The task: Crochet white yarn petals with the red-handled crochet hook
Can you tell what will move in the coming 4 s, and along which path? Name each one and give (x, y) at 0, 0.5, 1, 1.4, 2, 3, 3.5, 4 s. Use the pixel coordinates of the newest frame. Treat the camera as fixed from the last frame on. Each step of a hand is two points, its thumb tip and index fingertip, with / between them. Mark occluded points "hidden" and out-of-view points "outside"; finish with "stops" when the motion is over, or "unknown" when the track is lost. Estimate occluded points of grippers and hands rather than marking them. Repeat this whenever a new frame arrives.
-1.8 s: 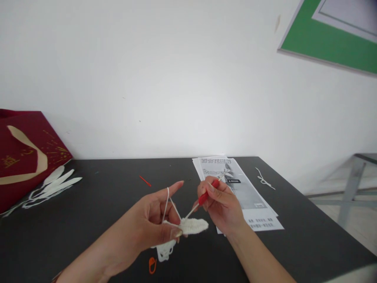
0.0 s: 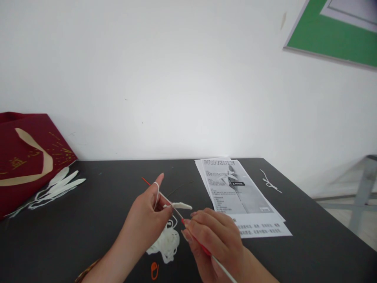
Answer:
red-handled crochet hook: (199, 242) (186, 240) (194, 243) (197, 225) (204, 203) (218, 213) (220, 205) (215, 200)
white crocheted petal: (181, 206) (179, 199) (177, 193) (178, 190) (178, 188) (182, 194) (185, 220) (186, 228)
left hand: (177, 207)/(162, 175) (174, 196)/(156, 173) (171, 191)/(154, 171) (170, 190)/(150, 167) (172, 193)/(154, 168) (180, 197)/(166, 165) (180, 228)/(183, 178) (181, 236)/(188, 185)
right hand: (188, 238)/(178, 231) (183, 238)/(177, 228) (187, 229)/(179, 223) (191, 220)/(182, 216) (196, 203)/(192, 201) (206, 210)/(198, 207) (215, 202)/(208, 208) (211, 191)/(208, 203)

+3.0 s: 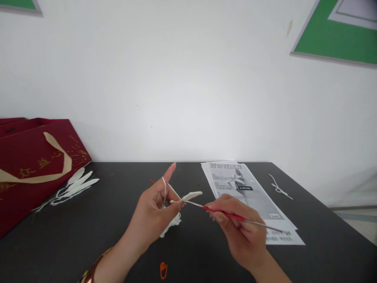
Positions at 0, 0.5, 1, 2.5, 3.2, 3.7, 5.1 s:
red-handled crochet hook: (227, 215) (229, 207) (224, 202) (213, 196) (212, 196) (210, 195) (221, 210)
white crocheted petal: (191, 196) (195, 221) (195, 228) (187, 200) (189, 196) (188, 193) (185, 199)
left hand: (189, 199)/(174, 167) (190, 228)/(191, 181) (191, 236)/(197, 188) (191, 203)/(179, 171) (188, 198)/(181, 168) (187, 194)/(171, 168) (183, 199)/(178, 170)
right hand: (215, 211)/(207, 208) (224, 204)/(217, 210) (219, 193)/(216, 206) (210, 189)/(205, 197) (209, 188)/(203, 194) (211, 188)/(204, 193) (213, 209)/(209, 204)

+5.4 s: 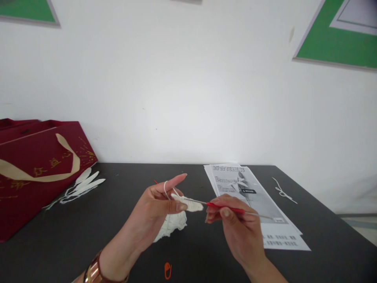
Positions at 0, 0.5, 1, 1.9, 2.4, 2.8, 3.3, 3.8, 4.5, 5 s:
red-handled crochet hook: (226, 208) (229, 214) (227, 204) (216, 196) (214, 198) (214, 225) (216, 208) (224, 206) (227, 211) (211, 199)
white crocheted petal: (190, 204) (187, 213) (190, 218) (197, 203) (196, 203) (191, 201) (187, 206) (183, 212) (179, 237) (192, 208)
left hand: (186, 204)/(184, 176) (180, 216)/(189, 185) (188, 218)/(192, 191) (198, 203)/(199, 190) (196, 201)/(192, 180) (193, 196)/(185, 177) (189, 204)/(190, 179) (184, 210)/(188, 184) (179, 234)/(190, 205) (195, 205)/(197, 183)
right hand: (220, 210)/(216, 204) (222, 215)/(217, 212) (224, 200)/(218, 202) (216, 188)/(207, 193) (213, 190)/(204, 194) (203, 218)/(197, 204) (210, 207)/(206, 203) (221, 206)/(215, 204) (226, 210)/(220, 211) (211, 193)/(204, 191)

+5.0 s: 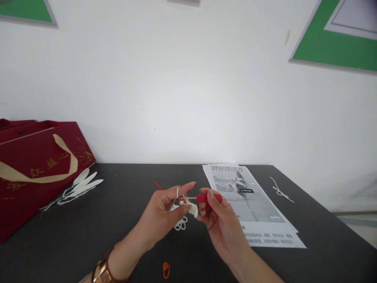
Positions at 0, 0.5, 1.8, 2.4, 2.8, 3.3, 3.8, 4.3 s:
red-handled crochet hook: (209, 198) (207, 201) (210, 206) (219, 202) (217, 200) (216, 200) (234, 189) (276, 175)
white crocheted petal: (190, 208) (190, 205) (194, 220) (206, 215) (203, 211) (201, 210) (223, 196) (263, 175)
bundle of white yarn: (178, 221) (178, 221) (159, 232) (152, 190) (140, 235) (171, 235) (161, 210) (114, 234)
left hand: (193, 204)/(195, 183) (198, 203)/(195, 182) (181, 214)/(166, 226) (168, 188)/(178, 177) (180, 206)/(169, 219) (183, 207)/(194, 187) (146, 171)/(155, 161) (156, 208)/(161, 207)
right hand: (209, 193)/(202, 191) (196, 204)/(197, 194) (201, 216)/(203, 210) (212, 210)/(213, 205) (209, 207)/(210, 202) (206, 207)/(207, 202) (228, 193)/(229, 189) (268, 175)/(268, 170)

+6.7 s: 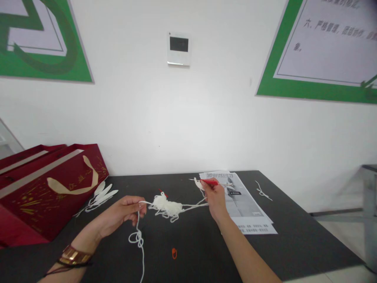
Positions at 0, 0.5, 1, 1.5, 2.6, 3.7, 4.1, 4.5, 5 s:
red-handled crochet hook: (209, 182) (228, 182) (241, 173) (262, 170) (278, 186) (190, 184) (202, 179) (217, 175) (215, 176)
white crocheted petal: (199, 185) (215, 183) (228, 173) (246, 170) (261, 183) (180, 182) (193, 178) (209, 171) (209, 172)
bundle of white yarn: (167, 207) (164, 226) (172, 204) (170, 200) (133, 209) (170, 208) (174, 205) (160, 208) (157, 218)
left hand: (147, 204)/(149, 209) (123, 191)/(114, 199) (164, 216)/(164, 196) (172, 199)/(173, 193) (142, 197)/(143, 194) (177, 210)/(183, 189) (176, 204)/(180, 190) (171, 202)/(173, 195) (172, 195)/(169, 207)
right hand: (200, 180)/(202, 185) (220, 180)/(221, 182) (231, 171)/(234, 173) (249, 168)/(251, 170) (265, 181)/(269, 188) (183, 182)/(185, 187) (197, 177)/(197, 179) (210, 171)/(211, 176) (209, 172)/(212, 175)

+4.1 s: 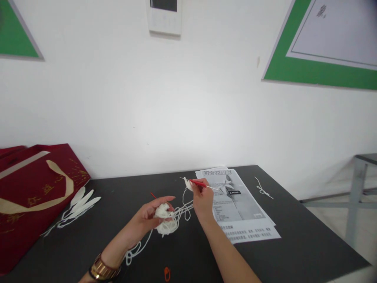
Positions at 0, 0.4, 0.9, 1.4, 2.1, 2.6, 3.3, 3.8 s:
red-handled crochet hook: (199, 183) (216, 178) (214, 178) (188, 189) (185, 200) (187, 199) (187, 205) (187, 207)
white crocheted petal: (188, 185) (207, 175) (208, 175) (180, 197) (186, 222) (186, 222) (186, 222) hidden
bundle of white yarn: (166, 219) (148, 223) (145, 235) (143, 235) (148, 233) (147, 231) (147, 237) (148, 239)
left hand: (167, 218)/(173, 199) (162, 214)/(164, 204) (163, 204)/(161, 217) (161, 203)/(154, 223) (162, 202)/(159, 209) (163, 203)/(160, 207) (165, 204)/(163, 216) (167, 204)/(163, 219)
right hand: (193, 181)/(193, 183) (207, 173)/(209, 178) (207, 174)/(210, 177) (179, 194)/(182, 195) (175, 202)/(174, 201) (174, 197)/(175, 204) (168, 201)/(167, 210) (160, 221)/(161, 210)

